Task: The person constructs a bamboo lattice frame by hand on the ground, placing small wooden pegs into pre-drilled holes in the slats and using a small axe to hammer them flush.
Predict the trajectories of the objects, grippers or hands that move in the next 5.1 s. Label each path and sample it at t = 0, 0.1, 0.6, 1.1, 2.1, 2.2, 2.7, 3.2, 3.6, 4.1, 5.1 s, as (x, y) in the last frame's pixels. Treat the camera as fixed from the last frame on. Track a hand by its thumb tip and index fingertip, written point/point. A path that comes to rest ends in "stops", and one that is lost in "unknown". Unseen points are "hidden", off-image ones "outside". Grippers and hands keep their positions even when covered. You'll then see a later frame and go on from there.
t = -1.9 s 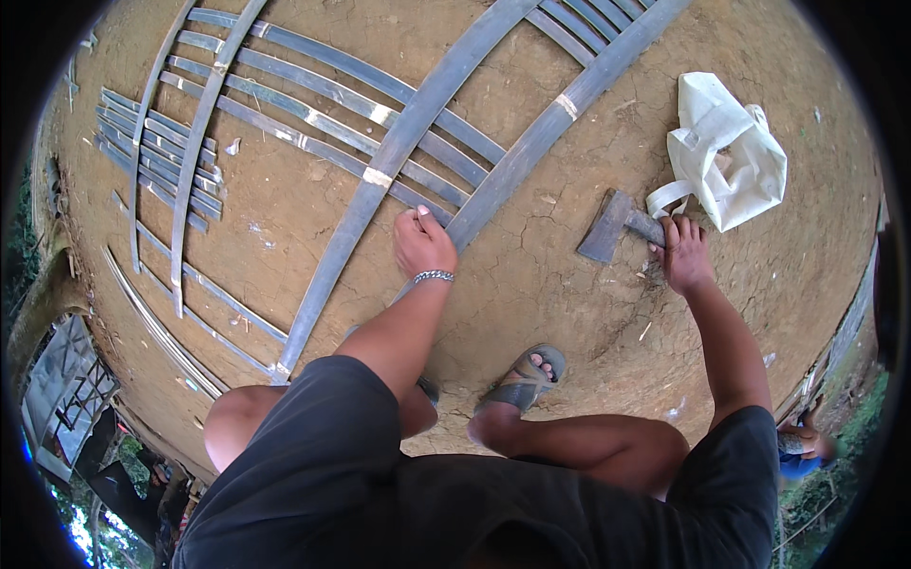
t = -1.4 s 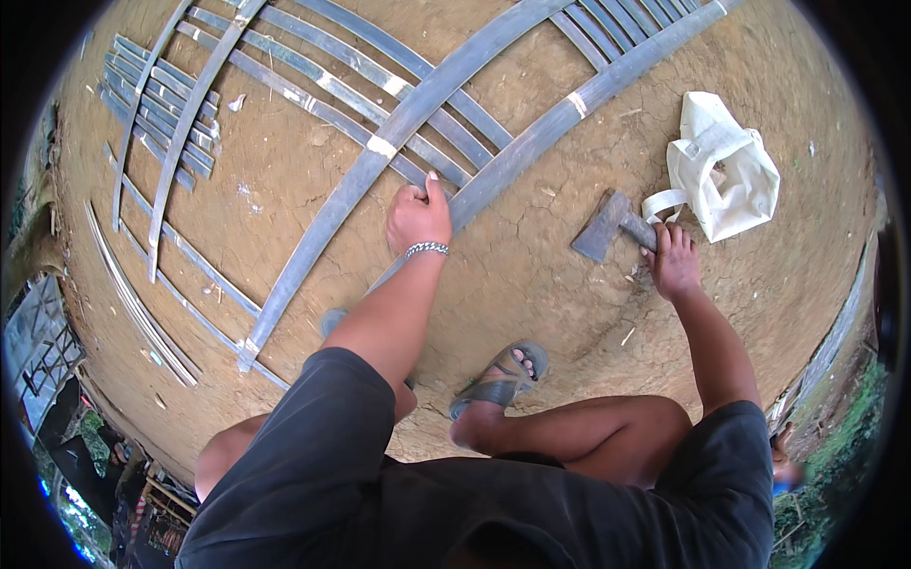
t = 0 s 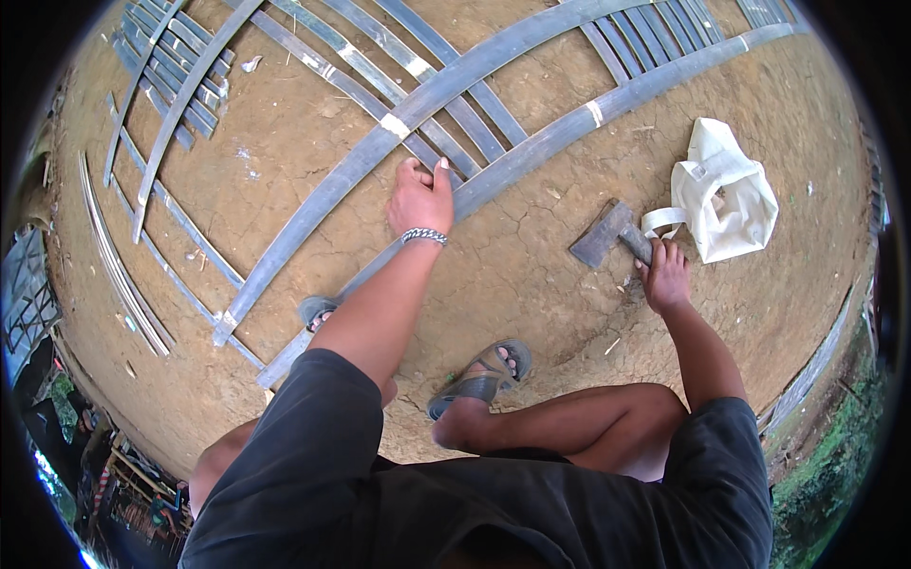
small axe: (633, 239) (632, 239) (631, 239) (633, 242) (334, 32) (328, 34) (332, 28) (322, 47) (309, 58) (315, 57) (295, 78)
grey bamboo slat: (305, 54) (302, 52) (304, 52) (285, 53) (278, 50) (275, 51) (280, 51) (281, 53) (246, 31) (240, 27) (286, 41)
left hand: (444, 165)/(419, 165) (442, 165)/(398, 155) (443, 169)/(396, 151) (449, 169)/(404, 152) (458, 171)/(418, 158) (455, 173)/(417, 158) (458, 174)/(420, 159) (456, 175)/(418, 161) (458, 175)/(419, 160) (458, 172)/(419, 156) (471, 190)/(441, 173)
right hand: (640, 263)/(655, 238) (640, 263)/(655, 239) (639, 264)/(652, 239) (640, 266)/(655, 242) (347, 56)/(354, 20) (345, 60)/(351, 23) (353, 52)/(356, 16) (342, 76)/(337, 36) (330, 82)/(328, 42) (337, 86)/(336, 44) (315, 108)/(314, 67)

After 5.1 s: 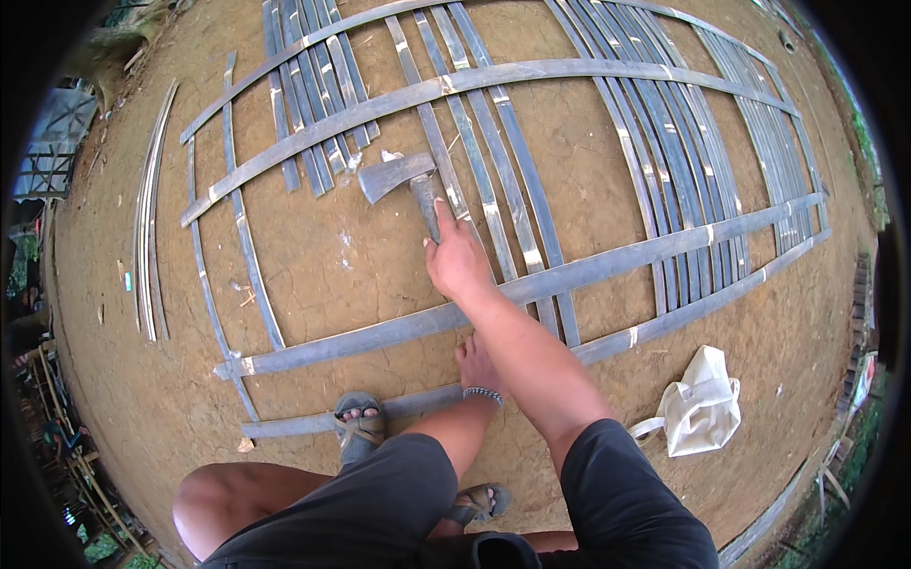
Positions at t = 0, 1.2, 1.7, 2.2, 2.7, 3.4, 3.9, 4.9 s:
small axe: (426, 202) (450, 203) (487, 192) (469, 205) (468, 202) (450, 220) (468, 227) (529, 216)
grey bamboo slat: (447, 174) (458, 168) (465, 190) (453, 151) (451, 148) (455, 163) (460, 169) (463, 183)
left hand: (511, 359)/(492, 334) (512, 353)/(490, 325) (516, 347)/(489, 317) (514, 347)/(489, 317) (513, 347)/(489, 317) (508, 354)/(489, 327) (506, 353)/(490, 331) (511, 344)/(488, 315)
right hand: (431, 242)/(445, 202) (451, 244)/(467, 202) (484, 230)/(503, 190) (467, 249)/(483, 207) (466, 246)/(484, 204) (458, 264)/(470, 220) (466, 267)/(483, 226) (529, 242)/(531, 216)

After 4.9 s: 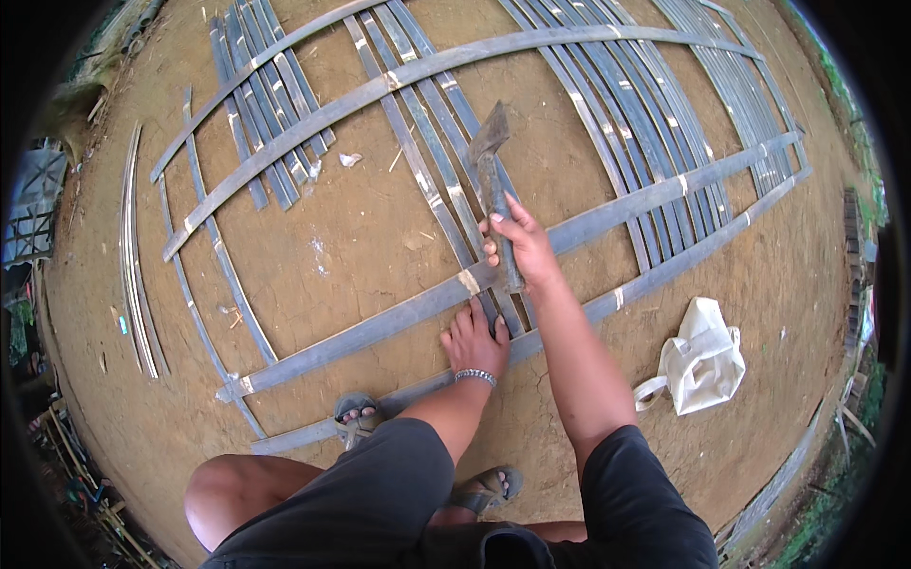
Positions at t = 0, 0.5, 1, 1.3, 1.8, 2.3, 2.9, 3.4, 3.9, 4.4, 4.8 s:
small axe: (491, 192) (638, 314) (609, 436) (610, 439) (607, 442) (607, 442) (607, 442) (607, 442) (601, 438) (580, 436) (525, 396)
small thin peg: hidden hidden hidden hidden hidden hidden (523, 414) (501, 358) (504, 352) stops
left hand: (499, 322)/(471, 297) (492, 318)/(465, 294) (477, 311)/(454, 287) (472, 307)/(449, 285) (468, 305)/(445, 281) (470, 307)/(446, 284) (519, 415)/(520, 405) (500, 362)/(497, 357) (500, 353)/(501, 348) (503, 354)/(502, 352) (493, 353)/(498, 353)
right hand: (495, 217)/(495, 191) (621, 352)/(641, 318) (592, 465)/(616, 442) (604, 450)/(627, 436) (682, 395)/(677, 392) (678, 391)/(673, 386) (519, 419)/(529, 412) (566, 431)/(585, 419) (582, 464)/(603, 456) (555, 459)/(572, 439) (523, 431)/(536, 396)

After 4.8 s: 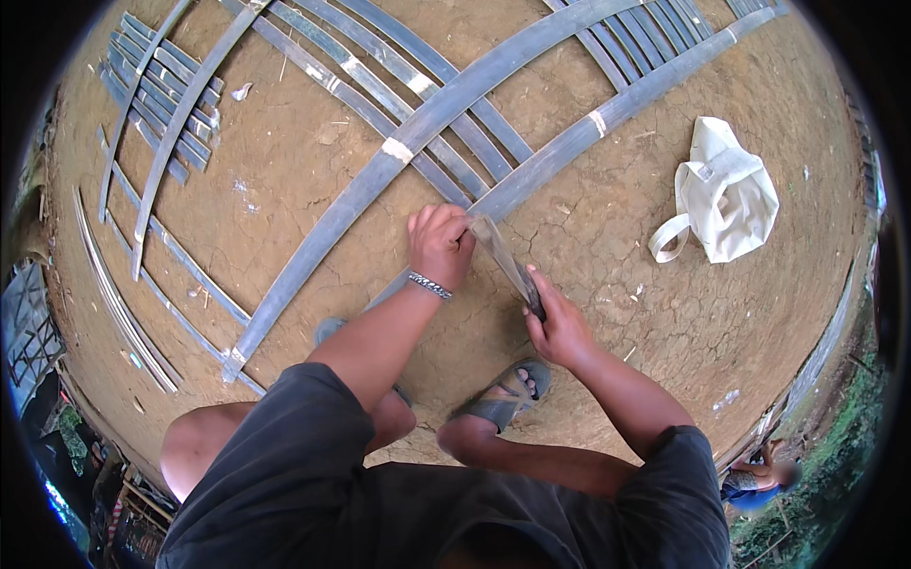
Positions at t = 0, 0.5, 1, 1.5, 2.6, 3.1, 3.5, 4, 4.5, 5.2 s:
small axe: (514, 270) (520, 264) (549, 269) (539, 295) (569, 272) (512, 269) (615, 298) (624, 299) (602, 298) (602, 298)
left hand: (466, 230)/(469, 227) (472, 229)/(470, 225) (448, 233)/(449, 209) (447, 234)/(449, 206) (444, 235)/(448, 205) (443, 234)/(450, 194) (457, 237)/(457, 191) (468, 255)/(464, 186) (373, 152)/(348, 134) (222, 116)/(219, 96)
right hand: (528, 315)/(532, 269) (537, 308)/(538, 263) (541, 308)/(547, 262) (537, 312)/(539, 269) (574, 314)/(579, 270) (535, 310)/(529, 262) (626, 334)/(626, 295) (634, 329)/(645, 282) (617, 170)/(643, 160) (620, 174)/(651, 175)

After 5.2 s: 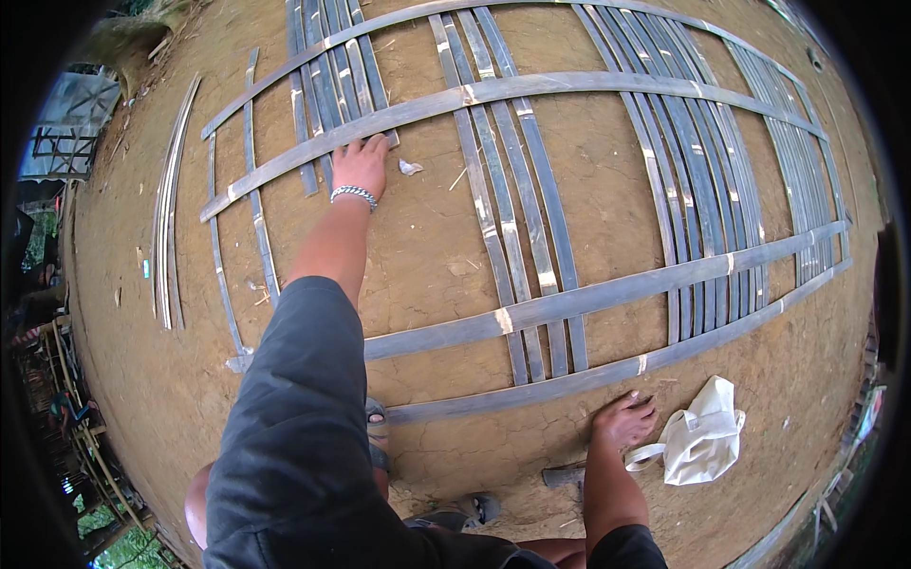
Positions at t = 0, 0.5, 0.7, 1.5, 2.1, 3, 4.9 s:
blue-grey bamboo slat: (364, 46) (371, 48) (375, 53) (438, 164) (446, 198) (454, 198) (459, 208)
left hand: (375, 161)/(383, 138) (407, 139)/(387, 137) (414, 150)/(395, 146) (479, 264)/(448, 239) (479, 282)/(447, 261) (487, 284)/(457, 272) (486, 291)/(461, 281)

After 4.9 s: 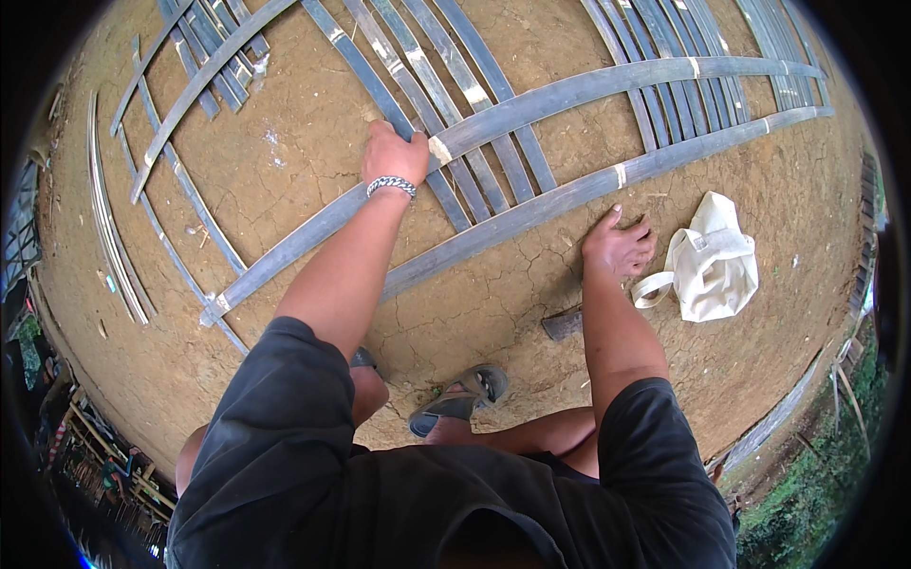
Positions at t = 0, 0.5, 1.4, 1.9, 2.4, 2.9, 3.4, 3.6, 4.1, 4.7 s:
small thin peg: hidden hidden hidden hidden hidden hidden hidden hidden (660, 280) (523, 306)
left hand: (416, 135)/(388, 134) (417, 135)/(389, 135) (414, 136)/(385, 135) (393, 137)/(375, 123) (437, 277)/(454, 246) (423, 303)/(445, 261) (423, 309)/(440, 266) (425, 313)/(441, 270) (477, 307)/(486, 287) (513, 310)/(519, 302)

